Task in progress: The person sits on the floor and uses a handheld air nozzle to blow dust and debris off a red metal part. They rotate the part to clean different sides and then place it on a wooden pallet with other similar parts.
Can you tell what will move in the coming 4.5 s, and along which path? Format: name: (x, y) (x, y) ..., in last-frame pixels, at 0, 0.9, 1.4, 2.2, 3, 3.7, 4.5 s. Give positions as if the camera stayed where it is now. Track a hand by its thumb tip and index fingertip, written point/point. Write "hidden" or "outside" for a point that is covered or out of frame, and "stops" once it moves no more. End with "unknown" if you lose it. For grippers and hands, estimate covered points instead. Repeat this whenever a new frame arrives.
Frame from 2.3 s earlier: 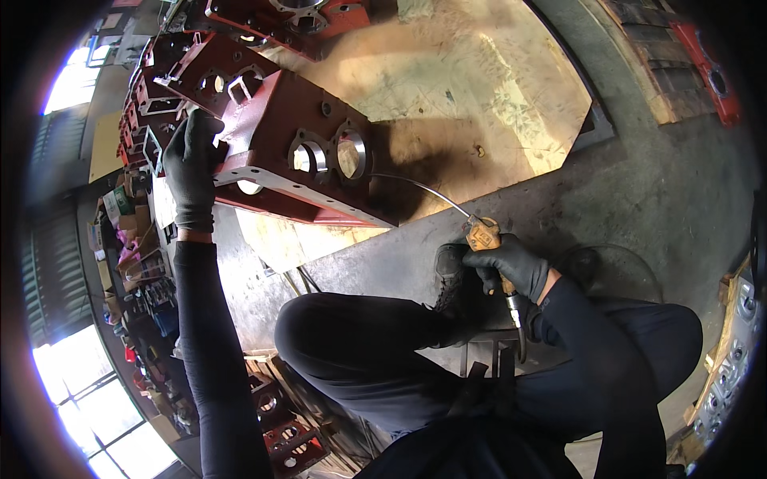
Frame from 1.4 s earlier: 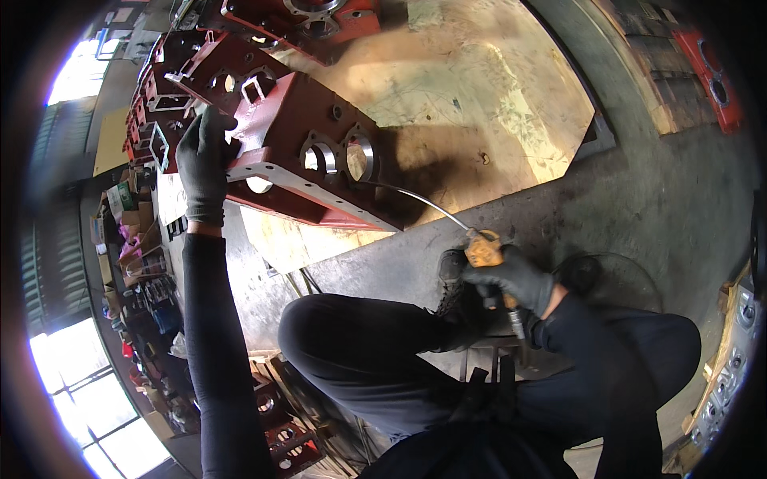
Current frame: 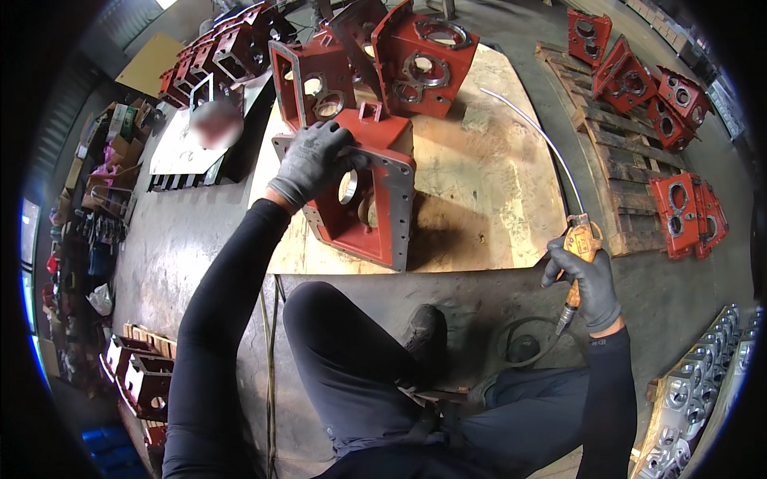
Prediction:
red cast metal gearbox housing: (357, 189) (414, 164) (423, 170) stops
orange air blow gun with long nozzle: (580, 243) (583, 250) (572, 273) (539, 307) (519, 317) (527, 306) (517, 305)
left hand: (362, 162)/(347, 148) (411, 96)/(396, 97) (383, 126)/(382, 111) (398, 114)/(393, 107) stops
right hand: (561, 249)/(556, 246) (564, 253)/(557, 253) (555, 281)/(551, 284) (521, 320)/(518, 317) (501, 331)/(506, 338) (510, 321)/(514, 325) (500, 323)/(505, 326)

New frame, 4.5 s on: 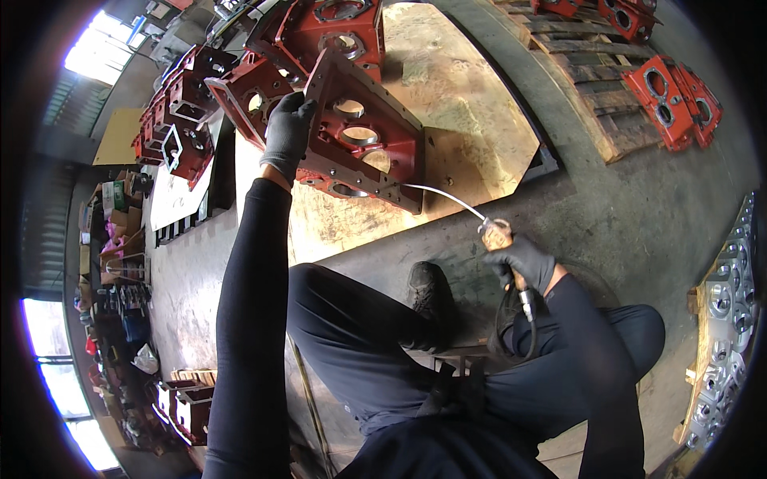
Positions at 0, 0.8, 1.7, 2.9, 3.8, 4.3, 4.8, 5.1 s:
orange air blow gun with long nozzle: (497, 237) (515, 223) (528, 188) (505, 166) (417, 145) (410, 145) (404, 147) (408, 138)
left hand: (313, 101)/(308, 95) (312, 106)/(309, 98) (308, 98)/(306, 102) (313, 100)/(308, 102) (301, 122)/(297, 121) (295, 131)/(293, 127) unknown
right hand: (485, 260)/(491, 262) (501, 242)/(509, 245) (511, 207)/(511, 202) (501, 188)/(508, 187) (427, 151)/(429, 152) (428, 153)/(427, 150) (421, 153)/(421, 153) (423, 150)/(423, 146)

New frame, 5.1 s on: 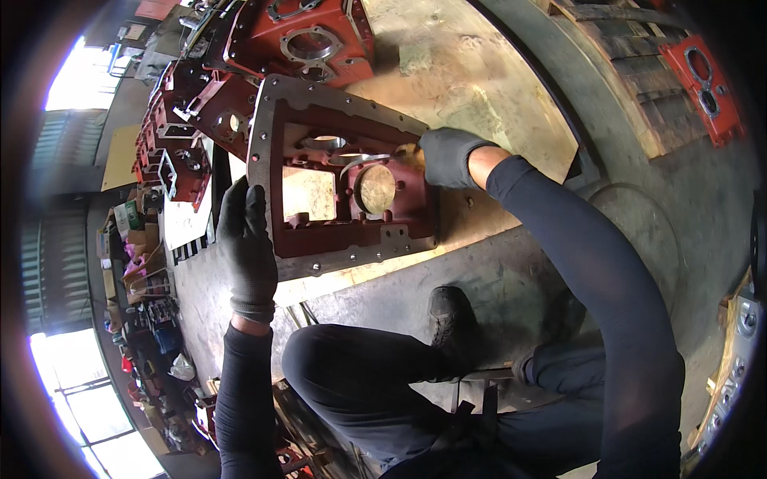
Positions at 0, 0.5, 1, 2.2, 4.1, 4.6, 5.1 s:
red cast metal gearbox housing: (342, 175) (337, 183) (313, 203) (318, 227) (319, 209) stops
orange air blow gun with long nozzle: (412, 156) (431, 167) (435, 163) (418, 171) (452, 158) (434, 177) (497, 167)
left hand: (253, 192)/(255, 180) (256, 190)/(259, 176) (275, 171)/(274, 165) (270, 162)/(280, 176) (275, 165)/(277, 164) stops
right hand: (433, 172)/(434, 164) (452, 180)/(453, 172) (456, 187)/(458, 176) (438, 192)/(441, 175) (464, 186)/(473, 173) (446, 206)/(456, 190) (522, 199)/(529, 179)

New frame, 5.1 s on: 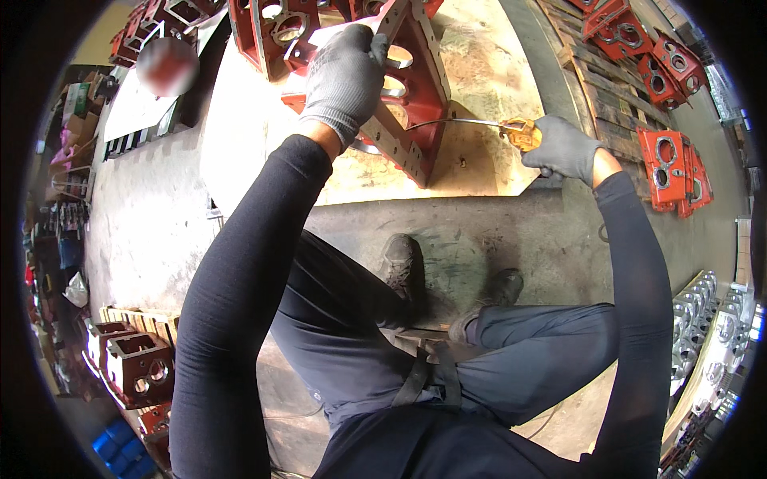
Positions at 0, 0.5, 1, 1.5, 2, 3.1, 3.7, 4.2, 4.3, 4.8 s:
red cast metal gearbox housing: (383, 93) (393, 86) (418, 85) (410, 86) (409, 88) (376, 82) (385, 91) (397, 85) (390, 89) (390, 86)
orange air blow gun with long nozzle: (521, 134) (542, 150) (478, 117) (455, 108) (463, 129) (571, 165) (564, 220) (562, 218) (566, 204) (569, 164)
left hand: (385, 37)/(371, 39) (382, 39)/(365, 48) (370, 45)/(359, 47) (358, 55)/(349, 44) (353, 57)/(347, 45) (393, 61)/(372, 51) (389, 57)/(370, 50) (382, 65)/(365, 41) (378, 68)/(360, 42) (386, 59)/(357, 47)
right hand: (534, 161)/(539, 151) (543, 171)/(550, 165) (486, 138)/(486, 136) (462, 122)/(460, 120) (477, 146)/(474, 145) (553, 183)/(554, 178) (557, 239)/(560, 237) (553, 236)/(551, 223) (553, 228)/(552, 216) (557, 177)/(558, 174)

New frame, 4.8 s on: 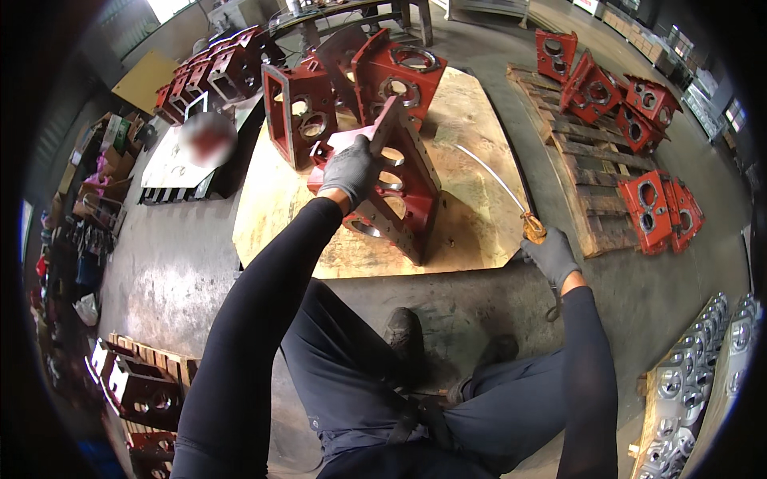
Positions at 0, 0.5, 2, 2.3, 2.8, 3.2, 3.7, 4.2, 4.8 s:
red cast metal gearbox housing: (383, 182) (386, 180) (305, 189) (305, 189) (299, 191) (304, 189) (298, 190) stops
orange air blow gun with long nozzle: (533, 229) (539, 221) (539, 221) (531, 223) (529, 221) (537, 227) (552, 236) (549, 238) (546, 241)
left hand: (380, 161)/(361, 152) (367, 137)/(354, 132) (244, 237)/(234, 229) (286, 225)/(274, 206) (355, 192)/(339, 178) (366, 172)/(339, 173) (354, 175)/(337, 174) stops
right hand: (523, 242)/(526, 239) (519, 234)/(522, 232) (526, 233)/(526, 229) (513, 236)/(514, 232) (516, 236)/(518, 232) (521, 239)/(522, 234) (541, 248)/(541, 242) (537, 250)/(538, 243) (534, 252)/(534, 247)

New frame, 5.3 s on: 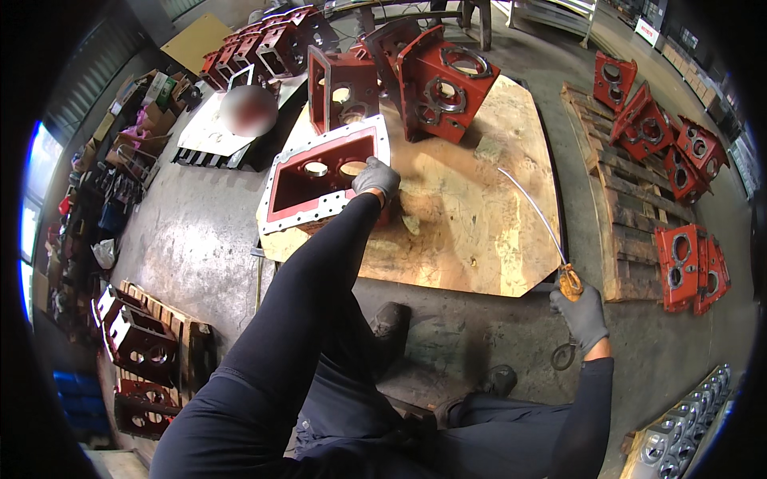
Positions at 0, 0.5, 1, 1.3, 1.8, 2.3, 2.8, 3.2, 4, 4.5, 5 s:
red cast metal gearbox housing: (327, 176) (327, 176) (328, 176) (328, 177) (327, 177) (327, 176) (326, 177) (327, 177) (326, 177) (328, 177) (344, 177)
orange air blow gun with long nozzle: (569, 283) (568, 283) (566, 283) (565, 283) (564, 284) (563, 286) (562, 286) (562, 286) (556, 288) (555, 288) (564, 292)

